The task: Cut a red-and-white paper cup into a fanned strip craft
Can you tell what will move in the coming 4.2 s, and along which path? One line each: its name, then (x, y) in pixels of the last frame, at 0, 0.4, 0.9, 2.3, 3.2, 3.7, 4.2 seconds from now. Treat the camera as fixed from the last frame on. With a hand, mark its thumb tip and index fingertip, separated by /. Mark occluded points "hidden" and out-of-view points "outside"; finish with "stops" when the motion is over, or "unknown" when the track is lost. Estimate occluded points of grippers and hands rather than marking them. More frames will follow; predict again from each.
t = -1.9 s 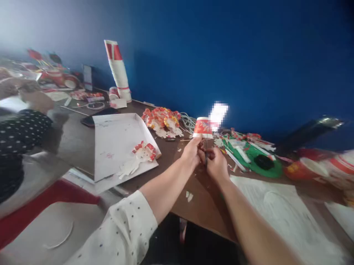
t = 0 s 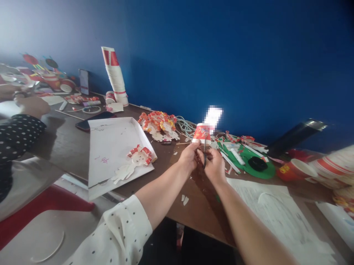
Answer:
dark-handled scissors: (205, 153) (207, 151) (208, 151) (211, 150) (212, 149) (211, 148) (202, 154)
right hand: (197, 152)/(202, 154) (199, 149)/(204, 151) (201, 149)/(204, 151) (203, 145)/(206, 150) (205, 145)/(209, 152) (204, 145)/(207, 152) (193, 156)/(199, 156)

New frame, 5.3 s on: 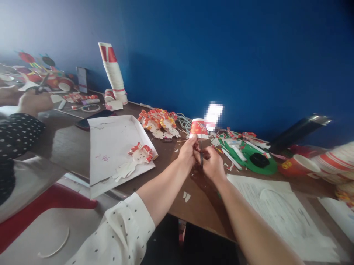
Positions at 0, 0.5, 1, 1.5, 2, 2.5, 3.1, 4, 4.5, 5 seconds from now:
red-and-white paper cup: (199, 128) (199, 129) (199, 128) (202, 131) (205, 133) (206, 134) (207, 133) (206, 133) (199, 128) (198, 129)
dark-handled scissors: (201, 152) (201, 153) (202, 152) (205, 149) (207, 148) (208, 147) (211, 147) (213, 148) (202, 152) (201, 153)
left hand: (195, 132)/(196, 141) (195, 134)/(196, 142) (196, 135)/(196, 141) (198, 138)/(200, 144) (200, 139)/(202, 143) (201, 139)/(201, 144) (201, 139)/(200, 143) (201, 138)/(199, 141) (195, 134)/(197, 139) (196, 134)/(196, 140)
right hand: (195, 154)/(199, 155) (196, 153)/(200, 154) (197, 152)/(200, 154) (197, 149)/(201, 150) (199, 147)/(202, 147) (200, 146)/(203, 147) (203, 143)/(206, 148) (208, 142)/(211, 149) (193, 152)/(198, 153) (195, 153)/(198, 153)

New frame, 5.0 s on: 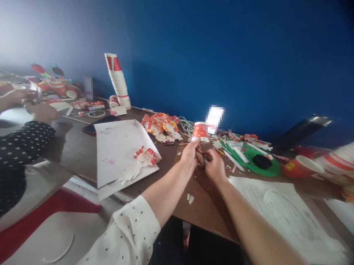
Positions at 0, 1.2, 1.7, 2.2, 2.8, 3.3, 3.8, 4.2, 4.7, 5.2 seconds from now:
red-and-white paper cup: (200, 132) (204, 132) (207, 134) (209, 136) (208, 136) (207, 135) (207, 135) (205, 134) (200, 130) (200, 130)
dark-handled scissors: (203, 155) (206, 153) (208, 150) (211, 149) (212, 150) (214, 149) (214, 150) (211, 152) (202, 154) (204, 153)
left hand: (198, 137)/(198, 143) (201, 138)/(201, 145) (203, 141)/(205, 146) (202, 140)/(204, 146) (202, 140)/(202, 145) (202, 141)/(200, 145) stops
right hand: (197, 155)/(201, 156) (200, 152)/(203, 154) (200, 150)/(204, 149) (202, 149)/(205, 150) (204, 147)/(209, 152) (207, 145)/(210, 152) (207, 145)/(211, 151) (202, 149)/(207, 151) (197, 155)/(200, 155) (199, 155)/(201, 155)

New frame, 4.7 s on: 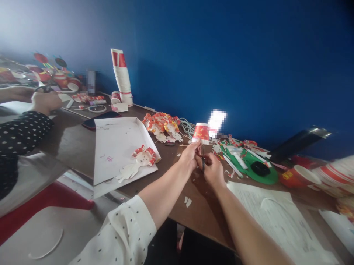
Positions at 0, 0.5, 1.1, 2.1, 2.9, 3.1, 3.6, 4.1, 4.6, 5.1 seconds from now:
red-and-white paper cup: (201, 133) (202, 133) (202, 134) (207, 136) (209, 141) (209, 141) (210, 141) (211, 140) (208, 138) (202, 134)
dark-handled scissors: (202, 157) (204, 156) (204, 156) (206, 155) (209, 155) (210, 154) (212, 154) (216, 154) (212, 155) (202, 158)
left hand: (200, 139)/(198, 145) (201, 139)/(200, 146) (201, 138)/(201, 146) (203, 140)/(203, 149) (204, 144)/(204, 151) (204, 144)/(204, 151) (205, 145)/(205, 149) (202, 142)/(202, 147) (202, 142)/(202, 146) (198, 138)/(198, 146)
right hand: (197, 158)/(200, 158) (199, 158)/(201, 158) (199, 157)/(202, 159) (202, 155)/(203, 157) (203, 153)/(206, 154) (202, 153)/(205, 154) (204, 152)/(207, 155) (209, 149)/(211, 156) (204, 152)/(208, 154) (197, 159)/(199, 159)

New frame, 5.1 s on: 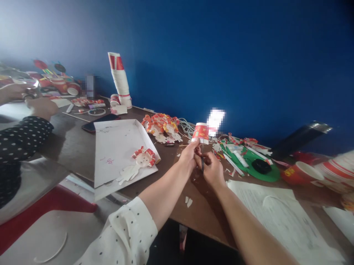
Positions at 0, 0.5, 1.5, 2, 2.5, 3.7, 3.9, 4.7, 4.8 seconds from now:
red-and-white paper cup: (201, 133) (201, 134) (202, 134) (206, 136) (206, 136) (209, 139) (209, 139) (207, 137) (204, 135)
dark-handled scissors: (202, 158) (202, 157) (203, 157) (206, 155) (206, 154) (212, 153) (212, 153) (211, 153) (208, 154)
left hand: (197, 138)/(198, 145) (198, 139)/(199, 146) (199, 139)/(200, 146) (202, 143)/(203, 149) (200, 139)/(201, 148) (203, 143)/(203, 148) (203, 143)/(202, 148) (200, 140)/(200, 146) (198, 139)/(199, 145)
right hand: (196, 158)/(199, 158) (198, 158)/(200, 158) (199, 156)/(201, 158) (200, 154)/(203, 157) (199, 154)/(203, 157) (203, 149)/(206, 154) (205, 148)/(207, 156) (202, 151)/(207, 154) (199, 153)/(204, 156)

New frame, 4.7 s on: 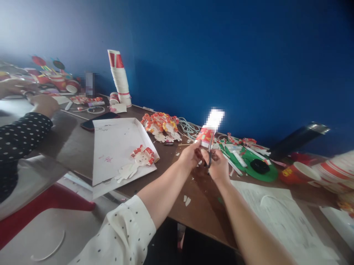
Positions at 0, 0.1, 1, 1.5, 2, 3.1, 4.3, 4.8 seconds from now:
dark-handled scissors: (210, 152) (207, 154) (201, 157) (202, 157) (202, 157) (204, 155) (210, 152) (212, 152)
right hand: (201, 150)/(206, 153) (198, 152)/(203, 155) (196, 156)/(198, 157) (197, 156)/(200, 157) (197, 156)/(200, 158) (199, 154)/(202, 156) (202, 146)/(204, 153) (207, 146)/(206, 155)

